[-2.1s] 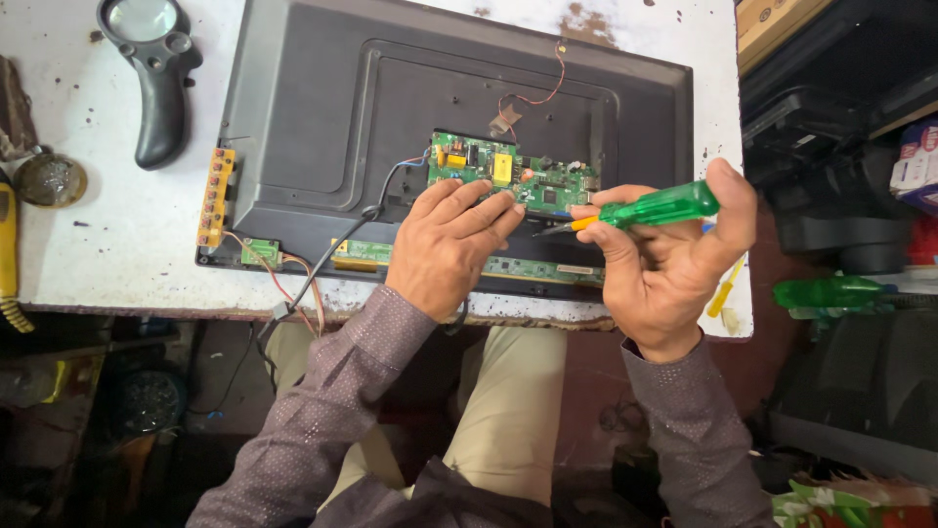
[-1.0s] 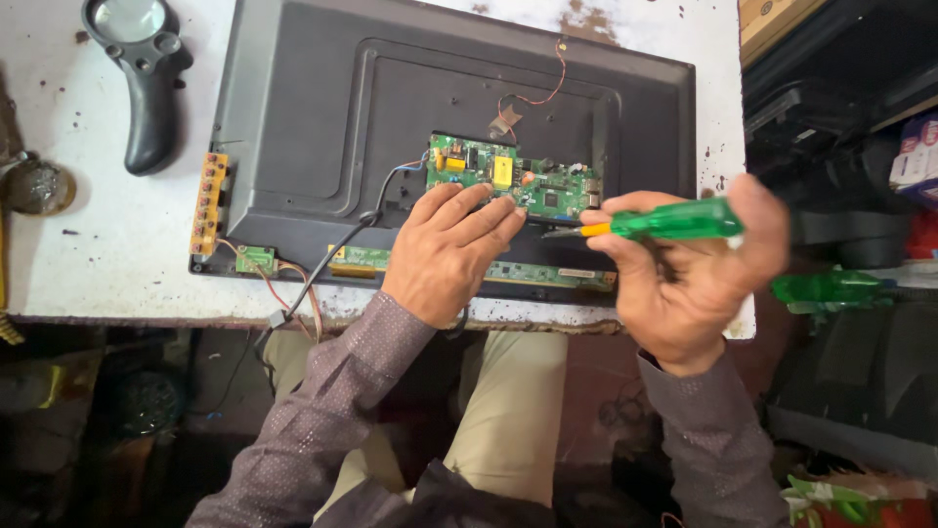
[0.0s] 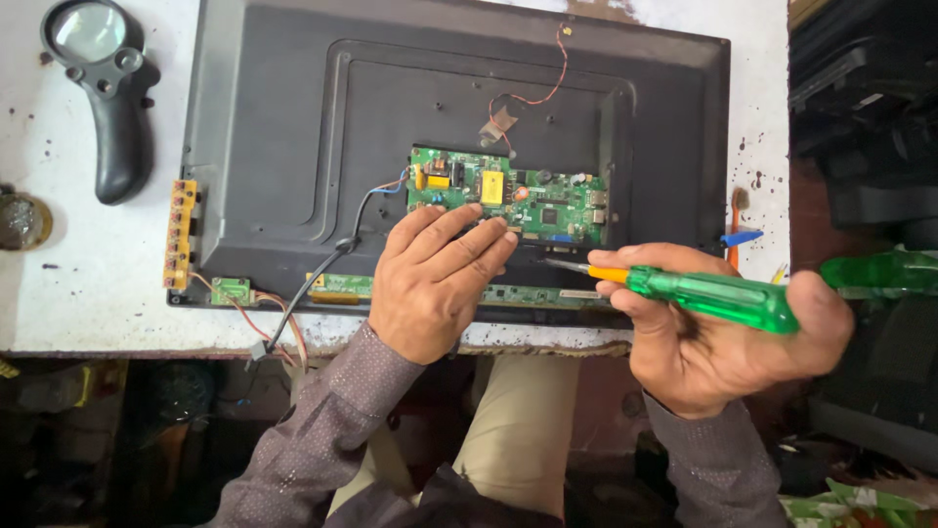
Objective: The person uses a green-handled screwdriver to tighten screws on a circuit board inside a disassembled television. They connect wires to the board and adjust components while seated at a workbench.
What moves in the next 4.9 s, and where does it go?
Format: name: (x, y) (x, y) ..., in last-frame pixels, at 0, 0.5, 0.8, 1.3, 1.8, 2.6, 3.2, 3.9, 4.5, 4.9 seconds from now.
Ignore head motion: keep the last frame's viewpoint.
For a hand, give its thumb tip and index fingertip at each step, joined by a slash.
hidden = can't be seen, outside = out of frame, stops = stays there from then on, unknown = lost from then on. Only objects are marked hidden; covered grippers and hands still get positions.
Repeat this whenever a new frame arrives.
green-handled screwdriver: (667, 286) (608, 274) (584, 249) (558, 264) (536, 290) (486, 296) (468, 301) (444, 317) (434, 328) (453, 344)
left hand: (495, 265)/(511, 234) (484, 262)/(498, 228) (480, 259)/(494, 224) (471, 268)/(485, 234) (454, 282)/(465, 247) (430, 294)/(437, 258) (415, 296)/(424, 265) (391, 307)/(403, 281) (397, 311)/(406, 282) (399, 313)/(407, 284)
right hand: (629, 287)/(784, 281) (577, 273)/(690, 244) (557, 261)/(659, 208) (579, 248)/(648, 239) (562, 237)/(616, 254) (524, 262)/(562, 274) (505, 271)/(549, 288) (465, 269)/(529, 295) (459, 292)/(501, 313) (469, 275)/(527, 317)

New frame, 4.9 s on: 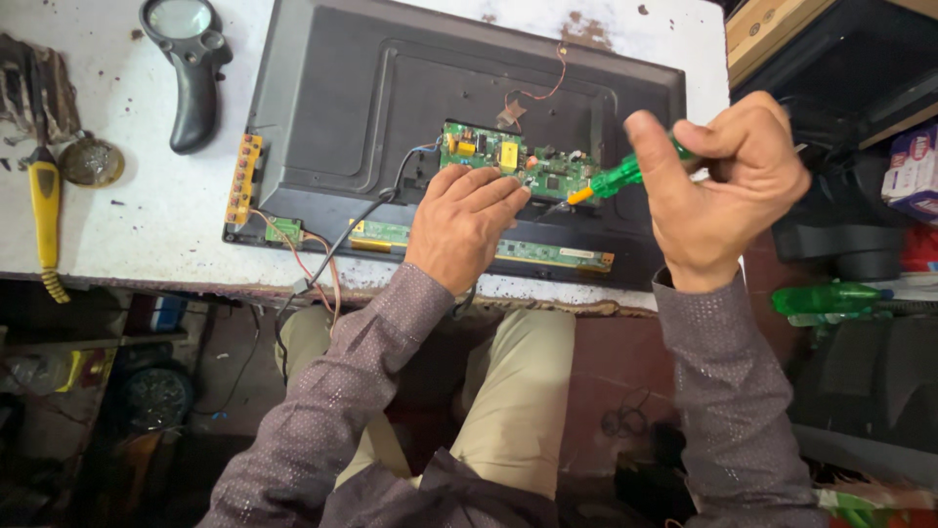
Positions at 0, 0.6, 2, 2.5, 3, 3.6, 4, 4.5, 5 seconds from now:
green-handled screwdriver: (613, 179) (595, 181) hidden (604, 204) (601, 248) (605, 288) (601, 295) (596, 290) (569, 266)
left hand: (510, 218)/(523, 189) (514, 221)/(527, 193) (131, 185)/(117, 195) (141, 192)/(121, 194) (290, 243)/(287, 234) (449, 303)/(452, 293) (470, 302)/(472, 294) (471, 297)/(472, 289) (460, 292)/(457, 255)
right hand: (634, 120)/(684, 137) (616, 140)/(646, 153) unknown

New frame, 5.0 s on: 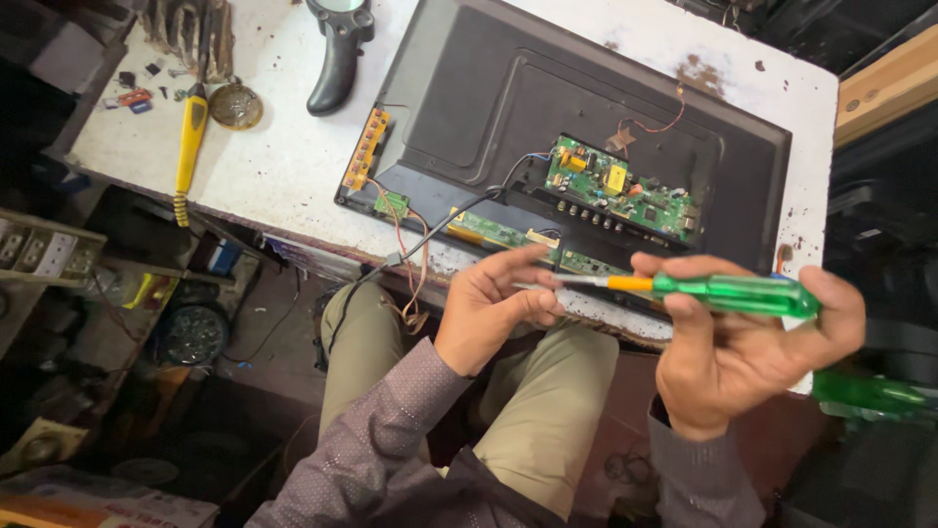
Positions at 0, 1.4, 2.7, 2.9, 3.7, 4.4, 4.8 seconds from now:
green-handled screwdriver: (683, 289) (628, 175) (635, 172) (622, 166) (621, 167) (627, 156) (622, 151)
black power cable: (393, 260) (393, 260) (387, 271) (393, 279) (417, 283) (413, 258) (422, 274)
left hand: (541, 296)/(543, 260) (517, 268)/(512, 245) (380, 285)/(369, 276) (387, 293)/(381, 286) (411, 304)/(410, 292) (411, 271)/(416, 245) (424, 285)/(429, 260)
right hand: (675, 281)/(791, 281) (688, 140)/(711, 120) (683, 125)/(726, 129) (659, 138)/(703, 141) (643, 124)/(690, 137) (663, 137)/(692, 132) (649, 120)/(680, 127)

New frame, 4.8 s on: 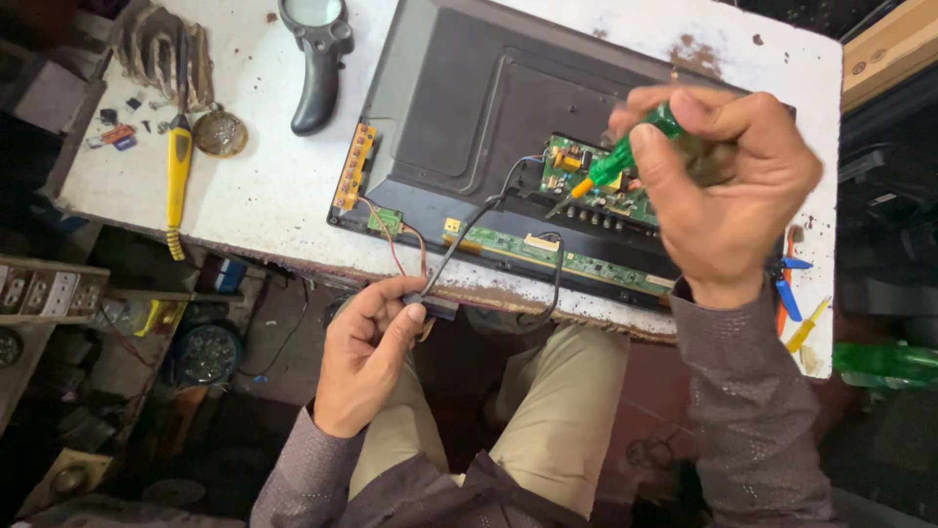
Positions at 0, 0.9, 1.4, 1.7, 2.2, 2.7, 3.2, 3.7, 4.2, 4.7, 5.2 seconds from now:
green-handled screwdriver: (610, 166) (609, 167) (621, 187) (672, 233) (676, 283) (648, 282) (688, 299) (677, 300) (554, 337) (265, 257) (277, 222)
black power cable: (416, 298) (431, 277) (490, 294) (495, 243) (517, 212) (519, 195) (533, 181) (542, 173) (470, 295) stops
left hand: (419, 310)/(423, 282) (438, 293)/(440, 254) (503, 305)/(508, 258) (511, 253)/(495, 210) (528, 232)/(521, 198) (529, 235)/(527, 206) (513, 226)/(530, 189) (528, 210)/(529, 201) (534, 407)/(531, 358) (271, 286)/(256, 269) (386, 313)/(374, 296)
right hand: (636, 131)/(670, 137) (623, 143)/(670, 132) (632, 165)/(696, 137) (703, 214)/(775, 196) (685, 233)/(694, 200) (638, 265)/(642, 232) (674, 282)/(685, 251) (660, 286)/(670, 257) (590, 294)/(606, 249) (466, 354)/(466, 347) (474, 395)/(473, 389)

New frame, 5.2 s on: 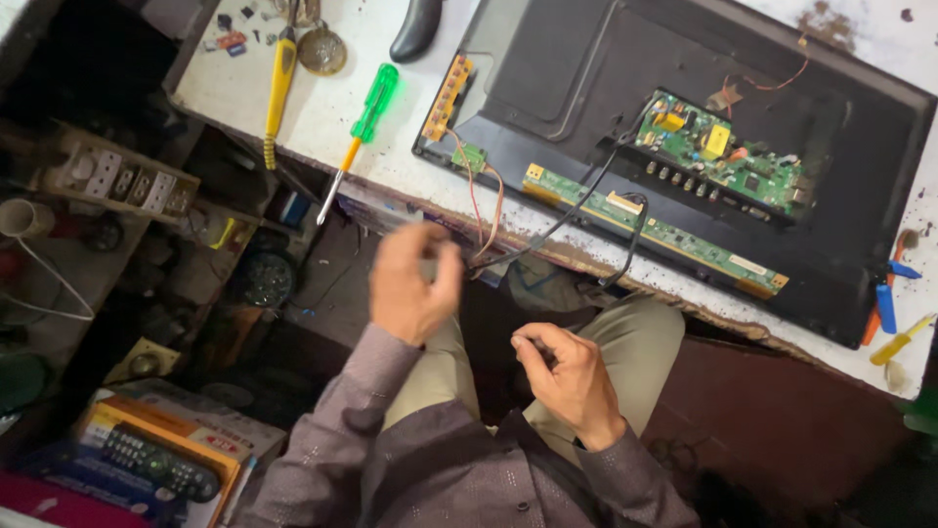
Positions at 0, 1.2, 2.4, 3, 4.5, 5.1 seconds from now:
orange wire harness: (487, 235) (521, 250) (679, 81) (693, 83) (693, 55) (686, 45)
left hand: (450, 245)/(440, 228) (523, 270)/(493, 206) (657, 133)/(673, 100) (778, 207)/(789, 197) (744, 167)/(754, 150) (691, 179)/(691, 134)
right hand: (520, 342)/(520, 337) (552, 381)/(527, 382) (834, 158)/(827, 167) (784, 217)/(783, 200) (757, 171)/(744, 174) (744, 154)/(746, 155)

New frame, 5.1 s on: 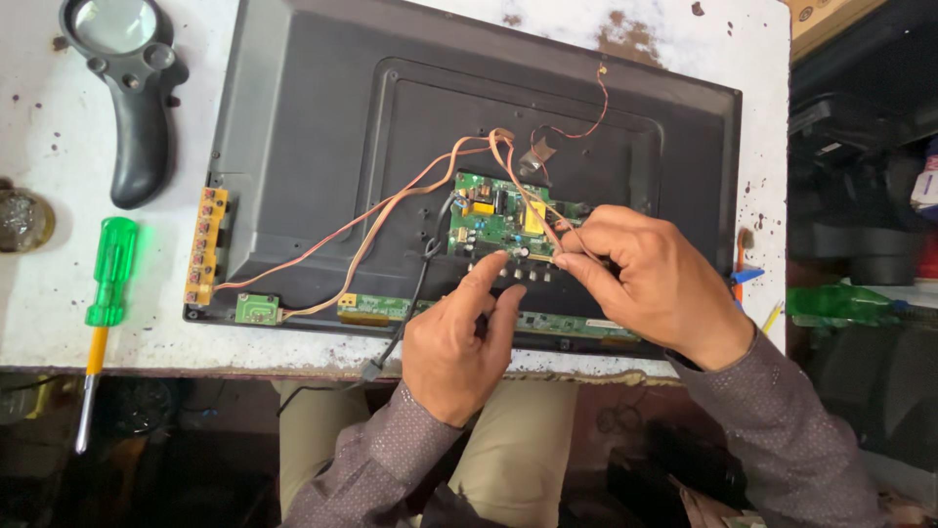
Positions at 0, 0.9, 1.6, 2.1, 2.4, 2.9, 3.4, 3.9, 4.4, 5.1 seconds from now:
right hand: (563, 262)/(566, 256) (562, 259)/(563, 251) (559, 254)/(558, 248) (557, 253)/(556, 248) (559, 259)/(559, 251) (557, 259)/(555, 251) (556, 261)/(561, 253) (559, 260)/(563, 255) (568, 281)/(545, 272) (551, 275)/(548, 264)

